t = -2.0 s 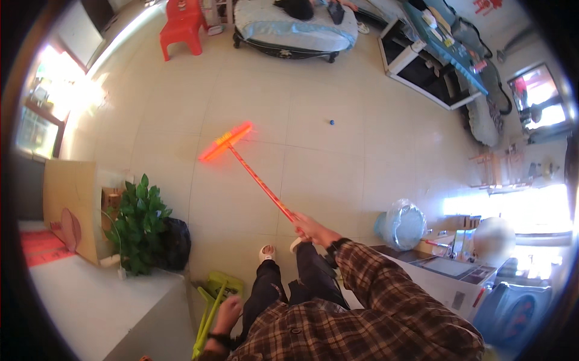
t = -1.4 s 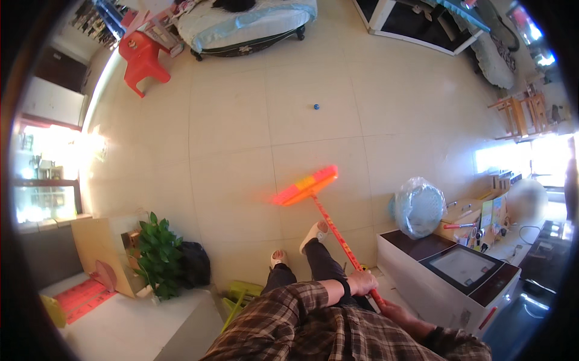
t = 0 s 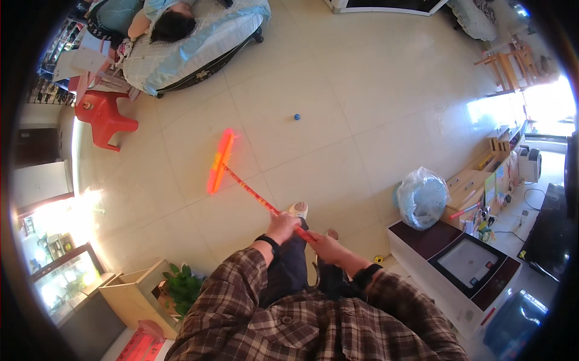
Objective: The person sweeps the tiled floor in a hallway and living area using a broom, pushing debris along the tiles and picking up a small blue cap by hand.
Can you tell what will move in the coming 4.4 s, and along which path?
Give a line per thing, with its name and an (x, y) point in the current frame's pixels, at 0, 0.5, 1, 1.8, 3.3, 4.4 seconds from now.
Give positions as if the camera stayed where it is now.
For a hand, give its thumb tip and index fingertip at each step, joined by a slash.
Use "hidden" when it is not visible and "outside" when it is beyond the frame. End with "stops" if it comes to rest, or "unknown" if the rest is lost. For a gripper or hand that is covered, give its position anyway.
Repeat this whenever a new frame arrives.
red-handled broom with pink and orange head: (244, 185) (330, 203) (261, 202) (242, 219) (347, 171) (325, 167)
left hand: (297, 226)/(299, 227) (362, 276)/(366, 277) (314, 253)/(317, 253) (289, 242)/(288, 241) (376, 202)/(374, 200) (372, 218)/(373, 216)
right hand: (308, 242)/(304, 234) (374, 299)/(369, 289) (331, 272)/(326, 264) (302, 266)/(298, 263) (401, 239)/(397, 228) (403, 271)/(398, 269)

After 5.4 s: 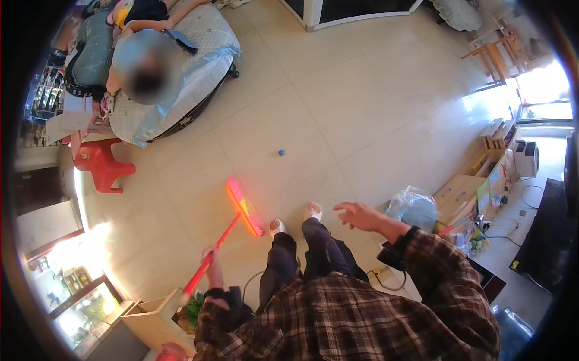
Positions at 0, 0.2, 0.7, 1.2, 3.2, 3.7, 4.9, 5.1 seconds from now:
red-handled broom with pink and orange head: (225, 234) (214, 240) (207, 233) (214, 233) hidden hidden (258, 129) (243, 126)
left hand: (214, 254)/(214, 252) (190, 261)/(192, 259) (166, 253)/(170, 256) (155, 248)/(160, 255) (247, 108)/(245, 114) (236, 82)/(234, 88) (265, 131)/(263, 139) (267, 99)/(266, 107)
right hand: (334, 219)/(329, 213) (323, 198)/(321, 193) (293, 179)/(292, 174) (284, 162)/(281, 158) (334, 90)/(329, 98) (356, 56)/(360, 61) (273, 6)/(266, 13) (258, 16)/(245, 31)

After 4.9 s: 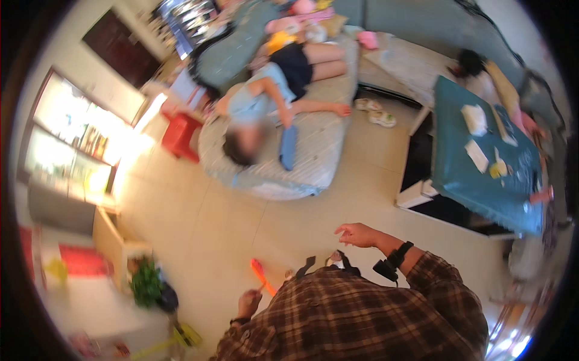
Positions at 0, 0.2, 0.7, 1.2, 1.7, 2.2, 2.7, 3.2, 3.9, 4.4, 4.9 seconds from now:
red-handled broom with pink and orange head: (262, 287) (254, 283) (254, 290) (234, 315) (230, 274) (239, 316) (236, 281) (231, 288) (226, 252) (246, 250) (266, 233)
left hand: (263, 294)/(260, 293) (278, 285)/(276, 285) (292, 285)/(289, 280) (267, 302)/(265, 302) (265, 268)/(266, 267) (271, 301)/(271, 301) (272, 265)/(271, 265) (269, 273)/(269, 274) (260, 244)/(258, 241) (260, 293)/(259, 292) (268, 290)/(266, 289)
right hand: (342, 240)/(337, 234) (302, 269)/(294, 258) (307, 280)/(303, 277) (256, 305)/(255, 303) (256, 287)/(256, 279) (248, 307)/(249, 306) (252, 277)/(252, 271) (258, 273)/(252, 274) (261, 251)/(259, 243) (302, 286)/(305, 281) (303, 295)/(308, 290)

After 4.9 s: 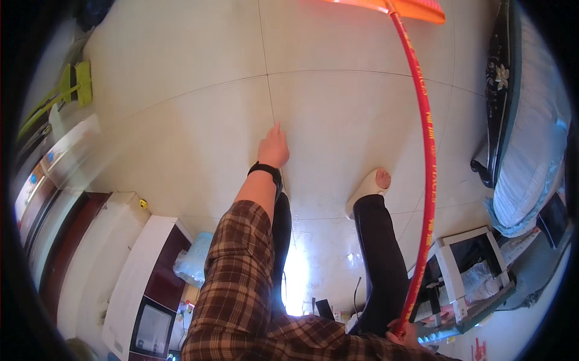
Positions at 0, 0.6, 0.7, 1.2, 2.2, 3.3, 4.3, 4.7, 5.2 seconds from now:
red-handled broom with pink and orange head: (425, 108) (437, 104) (435, 101) (430, 101) (452, 201) (509, 207) (473, 1) (533, 137) hidden
left hand: (282, 145)/(279, 135) (284, 148)/(282, 134) (288, 151)/(286, 138) (434, 286)/(440, 283) (431, 278)/(432, 275) (452, 304)/(452, 300) (471, 234)/(469, 230) (476, 312)/(477, 306) (303, 25)/(299, 34)
right hand: (386, 334)/(391, 327) (388, 333)/(393, 327) (388, 333)/(392, 326) (401, 343)/(402, 328) outside outside outside/(494, 343) unknown

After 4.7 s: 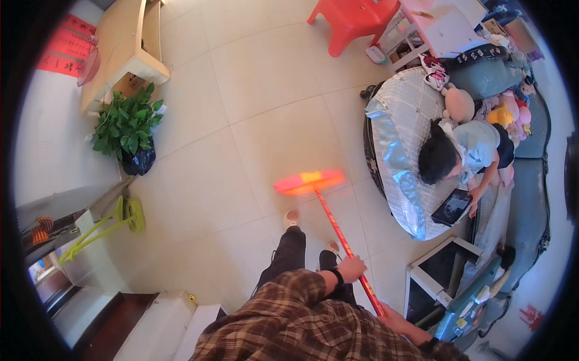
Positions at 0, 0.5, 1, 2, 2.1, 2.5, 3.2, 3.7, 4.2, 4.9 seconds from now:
red-handled broom with pink and orange head: (331, 219) (234, 207) (351, 211) (363, 183) (361, 172) (321, 107) (319, 75) (348, 119) (324, 61) (342, 65)
left hand: (355, 273)/(357, 271) (273, 226)/(273, 226) (361, 266)/(363, 264) (379, 245)/(377, 244) (374, 229)/(373, 229) (335, 158)/(334, 158) (336, 124)/(337, 125) (365, 184)/(366, 184) (346, 118)/(348, 120) (359, 123)/(361, 122)
right hand: (374, 317)/(375, 300) (307, 250)/(301, 240) (374, 312)/(376, 297) (404, 284)/(404, 267) (402, 271)/(400, 255) (373, 192)/(369, 178) (367, 149)/(362, 139) (394, 220)/(388, 208) (391, 135)/(380, 129) (408, 142)/(395, 137)

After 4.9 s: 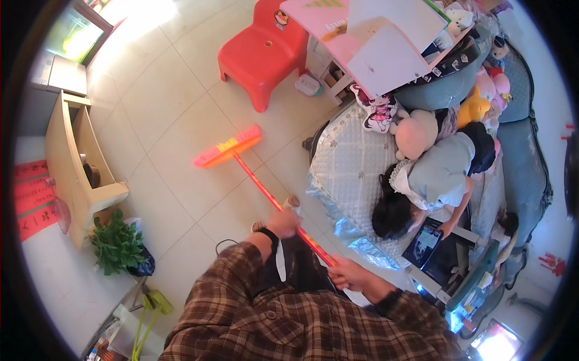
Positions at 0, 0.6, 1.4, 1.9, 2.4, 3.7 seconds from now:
red-handled broom with pink and orange head: (256, 181) (247, 187) (252, 181) (309, 154) (257, 180) (209, 132)
left hand: (295, 230)/(297, 228) (287, 233)/(290, 231) (297, 231)/(300, 230) (339, 188)/(340, 186) (295, 214)/(296, 213) (261, 168)/(264, 167)
right hand: (331, 274)/(323, 260) (321, 276)/(313, 263) (338, 274)/(329, 262) (378, 226)/(367, 211) (340, 244)/(328, 230) (284, 190)/(278, 179)

